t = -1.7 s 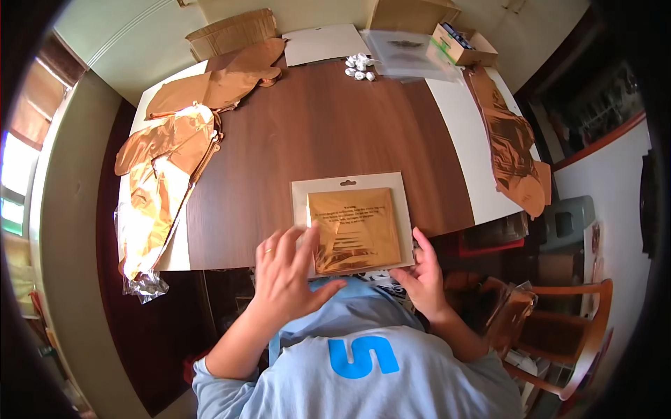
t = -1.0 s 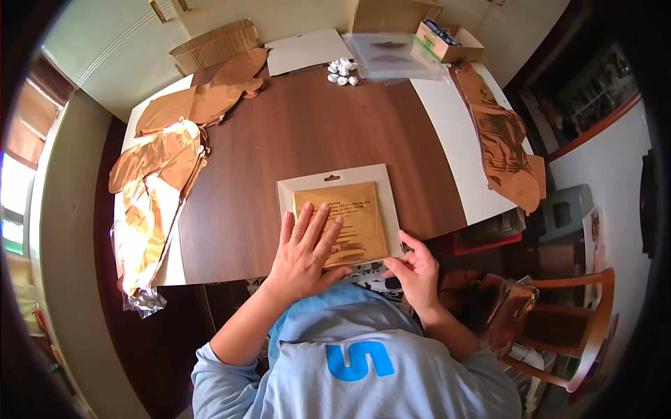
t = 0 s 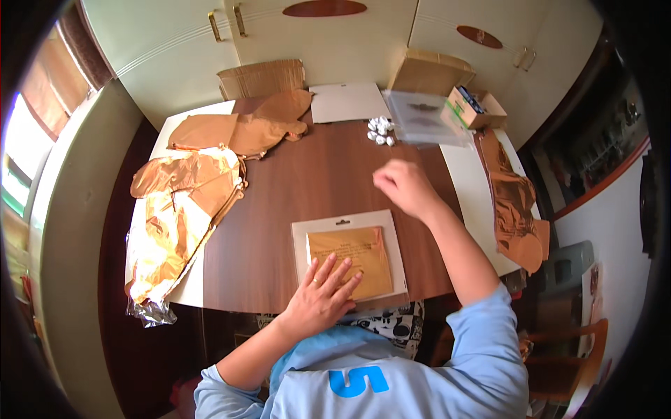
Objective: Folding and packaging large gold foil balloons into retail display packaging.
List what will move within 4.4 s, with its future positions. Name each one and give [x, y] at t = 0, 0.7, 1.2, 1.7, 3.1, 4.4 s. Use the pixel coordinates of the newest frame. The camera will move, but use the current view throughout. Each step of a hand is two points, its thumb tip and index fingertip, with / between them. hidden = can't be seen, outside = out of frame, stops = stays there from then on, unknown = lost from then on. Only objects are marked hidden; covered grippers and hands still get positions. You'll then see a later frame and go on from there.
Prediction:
thin clear plastic straw: hidden hidden [342, 131] [380, 239] [379, 296] hidden
left hand: [349, 306]/[360, 275] [352, 308]/[357, 280] [352, 312]/[357, 283] [355, 307]/[359, 292] [357, 301]/[362, 294] [371, 316]/[382, 297]
right hand: [377, 181]/[376, 177] [358, 132]/[356, 131] [353, 130]/[352, 127] [395, 251]/[391, 239] [394, 297]/[401, 288] [406, 301]/[410, 300]

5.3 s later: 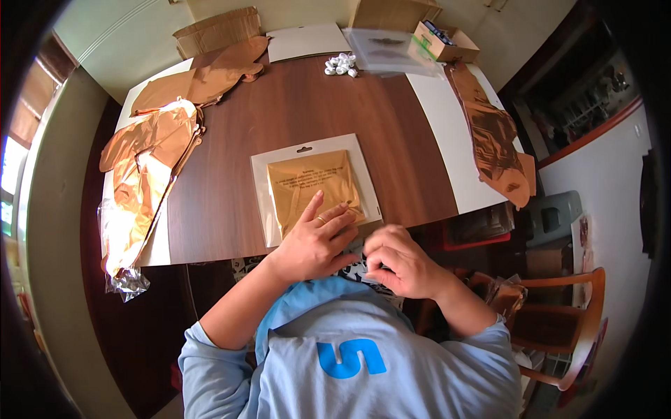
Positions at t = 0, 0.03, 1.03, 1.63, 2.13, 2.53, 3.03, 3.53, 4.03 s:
clear retail packet with folded gold balloons: [313, 192] [313, 193] [313, 195] [316, 195] [329, 195] [325, 201] [330, 226] [489, 278] hidden
left hand: [348, 255]/[354, 232] [349, 251]/[353, 230] [232, 328]/[228, 328] [283, 267]/[273, 249] [289, 252]/[287, 236] [280, 242]/[279, 219] [311, 268]/[327, 245] [357, 304]/[376, 296] [313, 290]/[326, 278]
right hand: [369, 273]/[377, 268] [367, 271]/[375, 266] [372, 257]/[377, 249] [374, 251]/[364, 224] [369, 243]/[373, 234] [374, 232]/[379, 215] [415, 246]/[424, 225] [507, 288]/[509, 286] [493, 217]/[495, 213]

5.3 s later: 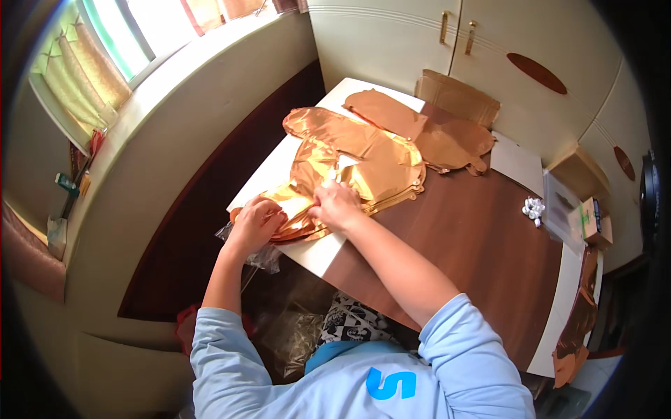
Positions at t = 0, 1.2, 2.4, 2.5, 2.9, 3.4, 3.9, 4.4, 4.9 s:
gold foil letter A balloon: [346, 168] [342, 162] [367, 104] [386, 110] [482, 223] [466, 273] [491, 272] [515, 267] [515, 267]
left hand: [278, 215]/[276, 209] [275, 198]/[270, 185] [355, 157]/[346, 134] [352, 148]/[338, 130] [316, 114]/[306, 112] [421, 239]/[433, 215] [436, 269]/[455, 236] [523, 278]/[535, 268] [571, 295]/[576, 282]
right hand: [309, 208]/[319, 200] [319, 195]/[320, 196] [395, 80]/[399, 82] [425, 105]/[423, 104] [487, 321]/[476, 318] [488, 292]/[505, 268] [575, 279]/[575, 280] [578, 276]/[579, 283] [580, 277]/[579, 282]

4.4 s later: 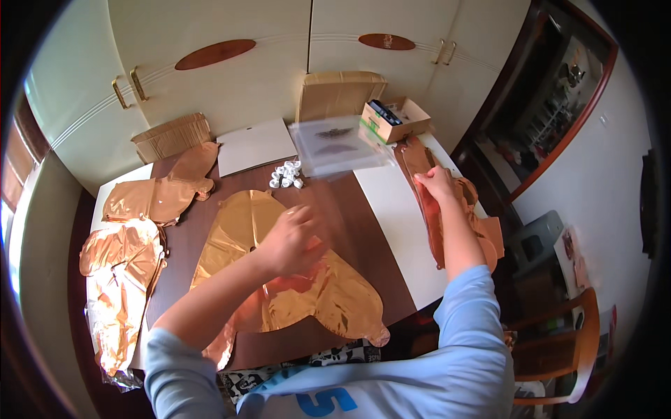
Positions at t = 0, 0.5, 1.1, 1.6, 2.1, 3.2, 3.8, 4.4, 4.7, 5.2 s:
gold foil letter A balloon: [278, 274] [278, 274] [278, 274] [278, 274] [216, 295] [194, 316] stops
gold foil shaped balloon: [446, 204] [437, 207] [546, 263] [558, 206] [267, 286] stops
left hand: [322, 246]/[327, 226] [420, 198]/[417, 182] [428, 210]/[412, 175] [426, 194]/[418, 170] [226, 324]/[214, 290] [209, 194]/[212, 185] [203, 180]/[204, 184] [199, 177]/[195, 165] [200, 177]/[197, 166] [200, 186]/[195, 188]
right hand: [420, 173]/[428, 176] [422, 172]/[425, 176] [571, 235]/[567, 228] [552, 190]/[542, 183] [242, 210]/[249, 216] [252, 212]/[250, 199] [218, 189]/[213, 183] [220, 189]/[221, 190] [217, 183]/[219, 184] [202, 170]/[204, 174]

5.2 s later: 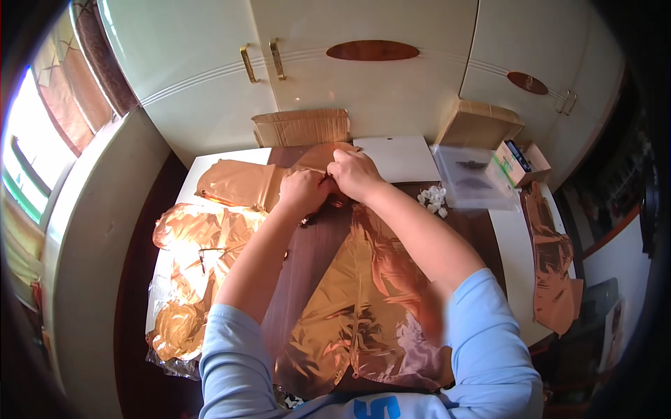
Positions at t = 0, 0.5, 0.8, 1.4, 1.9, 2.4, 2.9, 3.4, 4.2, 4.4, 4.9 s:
gold foil balloon with rounded lobes: [280, 182] [296, 168] [203, 129] [243, 108] [369, 157] [425, 336] [410, 144] [399, 291] [404, 299] [404, 301] [396, 291]
left hand: [329, 187]/[320, 187] [277, 146]/[280, 152] [178, 106]/[177, 118] [193, 107]/[189, 109] [349, 349]/[362, 331] [365, 350]/[370, 318] [367, 353]/[372, 319] [369, 357]/[373, 323] [355, 352]/[354, 318] [349, 339]/[347, 309] [380, 311]/[379, 281]
right hand: [335, 171]/[335, 175] [335, 193]/[336, 184] [335, 192]/[339, 182] [257, 125]/[275, 47] [426, 95]/[426, 83] [489, 388]/[487, 386] [498, 104]/[501, 101] [444, 349]/[436, 342] [431, 365]/[429, 357] [427, 368]/[425, 362] [435, 391]/[435, 357]

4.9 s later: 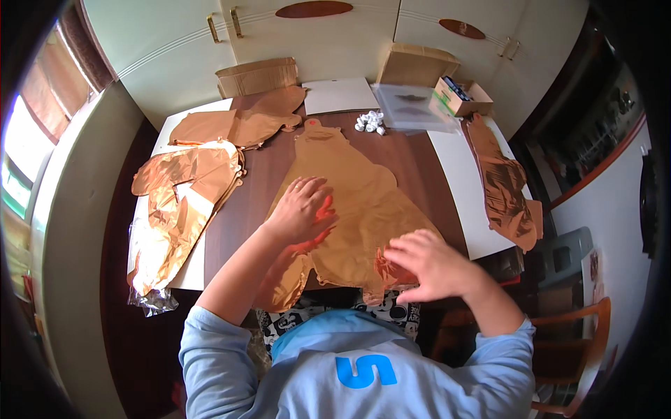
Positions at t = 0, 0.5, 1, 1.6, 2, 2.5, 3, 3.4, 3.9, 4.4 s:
gold foil balloon with rounded lobes: [351, 209] [355, 205] [353, 206] [354, 209] [355, 211] [354, 215] [350, 217] [357, 216] [364, 219] [361, 223]
left hand: [333, 217]/[330, 189] [344, 214]/[340, 180] [346, 214]/[341, 181] [342, 215]/[337, 174] [341, 212]/[336, 169] [352, 207]/[360, 188] [353, 205]/[358, 183] [349, 237]/[351, 201] [353, 238]/[361, 204] [365, 225]/[359, 208]
right hand: [399, 295]/[391, 255] [376, 187]/[390, 178] [381, 177]/[382, 170] [359, 201]/[354, 173] [358, 201]/[352, 171] [354, 203]/[351, 170] [354, 205]/[353, 166] [369, 196]/[367, 160] [422, 283]/[421, 293] [408, 269]/[406, 277]

